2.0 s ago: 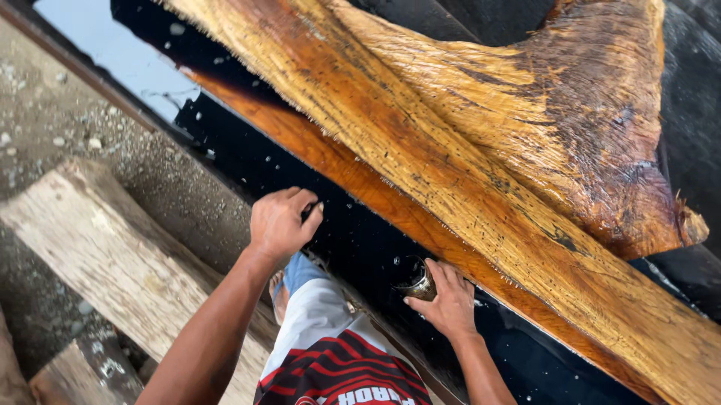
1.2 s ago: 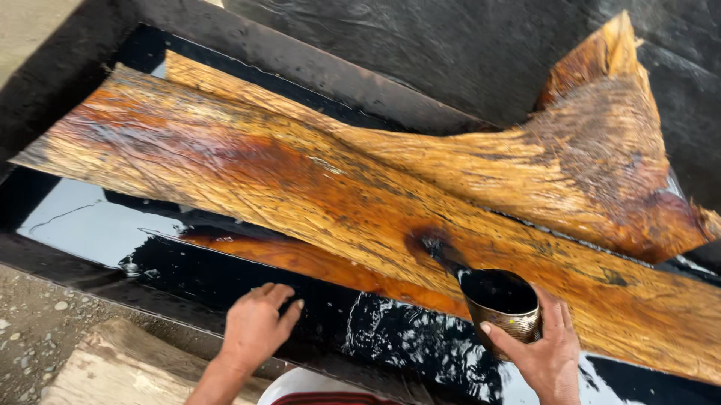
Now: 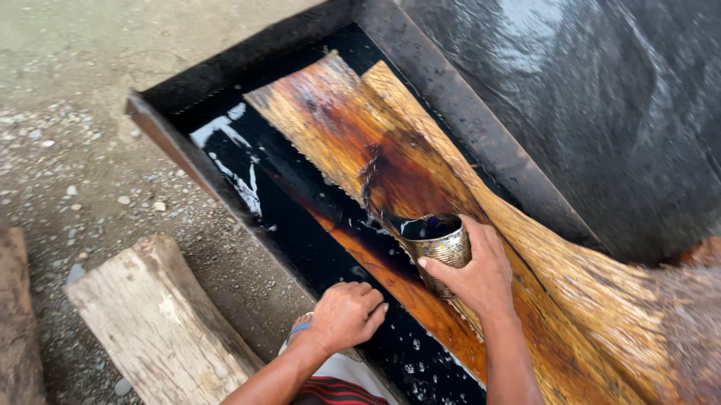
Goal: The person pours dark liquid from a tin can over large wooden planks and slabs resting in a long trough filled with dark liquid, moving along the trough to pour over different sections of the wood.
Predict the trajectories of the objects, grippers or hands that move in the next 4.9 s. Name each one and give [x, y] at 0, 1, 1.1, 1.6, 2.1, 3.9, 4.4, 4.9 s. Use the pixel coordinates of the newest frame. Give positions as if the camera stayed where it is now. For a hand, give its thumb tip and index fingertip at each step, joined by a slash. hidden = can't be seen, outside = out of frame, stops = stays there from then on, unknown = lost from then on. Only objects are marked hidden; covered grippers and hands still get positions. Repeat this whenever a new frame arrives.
ribbed tin can: [437, 252] [336, 140] [332, 129] [418, 101] [500, 153] outside outside [504, 363]
left hand: [384, 308]/[373, 309] [382, 301]/[371, 303] [382, 300]/[372, 302] [383, 298]/[372, 301] [382, 298]/[373, 301] [367, 335]/[368, 297] outside/[508, 365] [498, 402]/[503, 326]
right hand: [425, 262]/[458, 218] [324, 155]/[345, 96] [318, 145]/[339, 84] [398, 112]/[426, 67] [483, 165]/[514, 124] outside outside [492, 397]/[530, 346]

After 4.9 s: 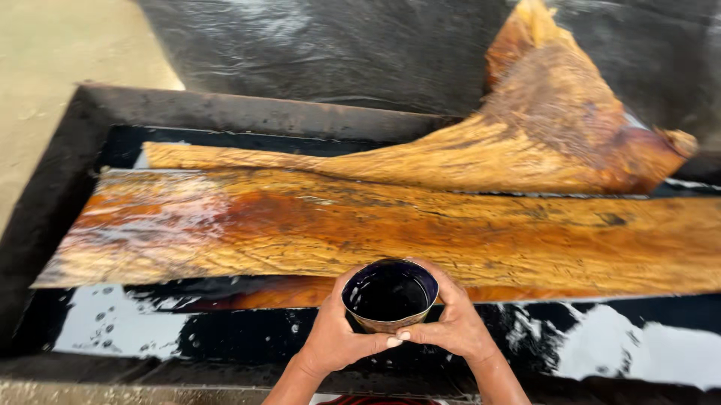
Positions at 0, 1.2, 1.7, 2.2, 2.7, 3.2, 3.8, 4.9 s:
ribbed tin can: [390, 298] [170, 234] [97, 216] [80, 230] [81, 219] [121, 178] [175, 152] [309, 146]
left hand: [396, 338]/[372, 269] [192, 252]/[129, 222] [128, 232]/[52, 200] [109, 255]/[33, 218] [107, 245]/[34, 207] [145, 203]/[85, 164] [188, 180]/[144, 132] [306, 176]/[299, 122]
right hand: [398, 335]/[407, 262] [466, 355]/[480, 339] [470, 338]/[483, 334] [469, 334]/[481, 331] [468, 341]/[481, 337] [467, 345]/[479, 340] stops

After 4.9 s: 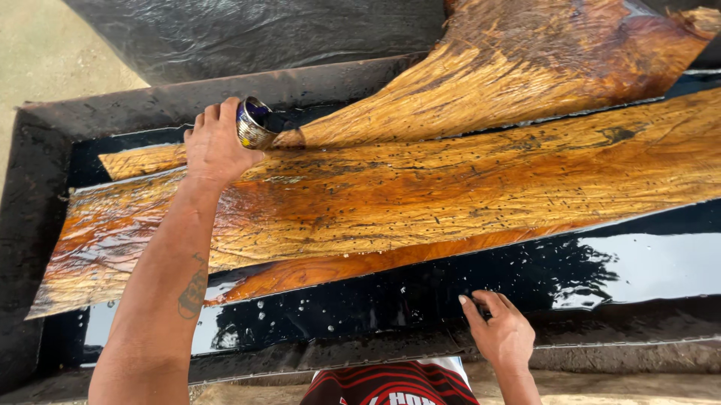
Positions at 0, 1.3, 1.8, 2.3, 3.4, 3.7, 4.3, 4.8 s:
ribbed tin can: [255, 124] [454, 0] [470, 2] [489, 3] [445, 287] [452, 287] [450, 285] [334, 287]
left hand: [261, 157]/[236, 99] [441, 39]/outside unknown
right hand: [465, 299]/[476, 295] [469, 299]/[480, 293] [469, 299]/[479, 294] [472, 297]/[482, 294] [553, 272]/[558, 272] [562, 291]/[573, 297] [566, 302]/[572, 310] [570, 301]/[576, 311]

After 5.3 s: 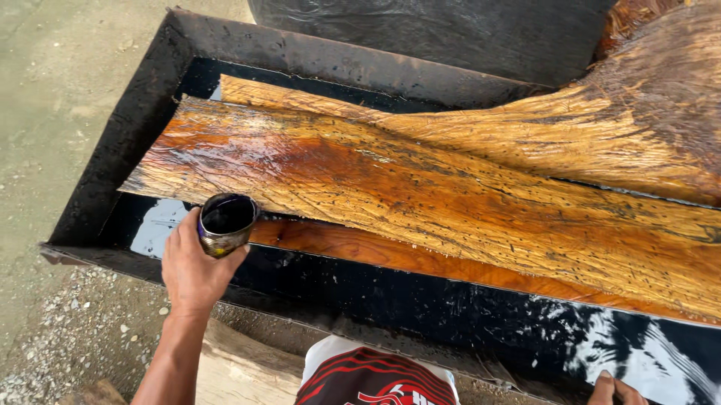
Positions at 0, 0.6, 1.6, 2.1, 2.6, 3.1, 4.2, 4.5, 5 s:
ribbed tin can: [226, 226] [236, 223] [353, 241] [404, 254] [433, 260] [467, 266] [551, 281] [571, 292] [623, 309]
left hand: [245, 248]/[198, 210] [245, 252]/[211, 200] [343, 271]/[344, 210] [389, 285]/[401, 221] [414, 290]/[437, 222] [446, 297]/[473, 227] [532, 316]/[560, 242] [557, 328]/[576, 251] [608, 344]/[630, 269]
right hand: [608, 356]/[616, 370] [606, 360]/[615, 372] [602, 387]/[602, 394] [600, 381]/[599, 389] [603, 378]/[600, 390] [608, 379]/[604, 390] [623, 401]/[632, 404] outside outside

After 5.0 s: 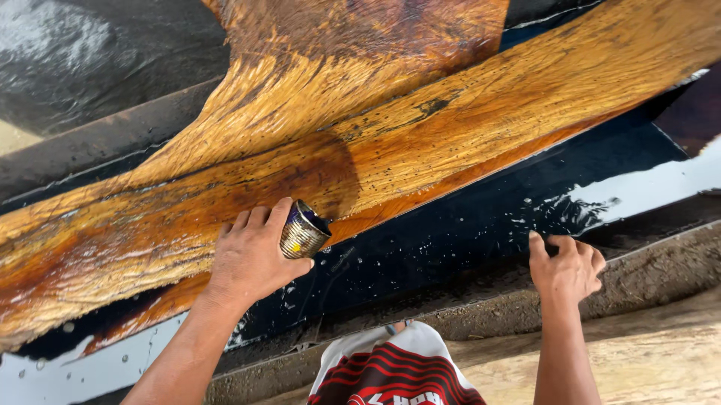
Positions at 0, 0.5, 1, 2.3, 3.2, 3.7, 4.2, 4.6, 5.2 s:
ribbed tin can: [302, 232] [332, 221] [341, 270] [339, 262] [321, 226] [364, 209] [393, 192] [421, 176] [455, 157]
left hand: [307, 266]/[286, 198] [333, 258]/[321, 186] [339, 303]/[328, 240] [345, 295]/[313, 237] [327, 258]/[303, 192] [364, 242]/[351, 172] [390, 225]/[384, 153] [413, 210]/[413, 136] [445, 190]/[454, 121]

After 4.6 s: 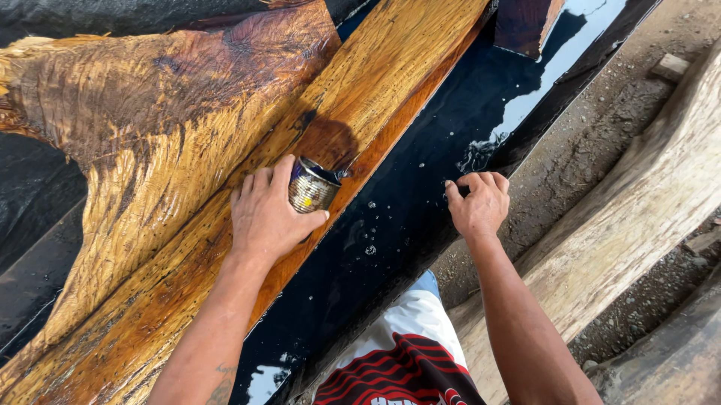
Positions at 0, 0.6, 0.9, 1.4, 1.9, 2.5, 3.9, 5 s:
ribbed tin can: [313, 187] [334, 154] [344, 140] [348, 131] [330, 226] [322, 287] [329, 166] [343, 145]
left hand: [323, 219]/[287, 156] [342, 187]/[315, 125] [351, 173]/[330, 113] [355, 163]/[332, 102] [345, 250]/[301, 202] [328, 312]/[307, 263] [341, 189]/[304, 134] [354, 172]/[324, 112]

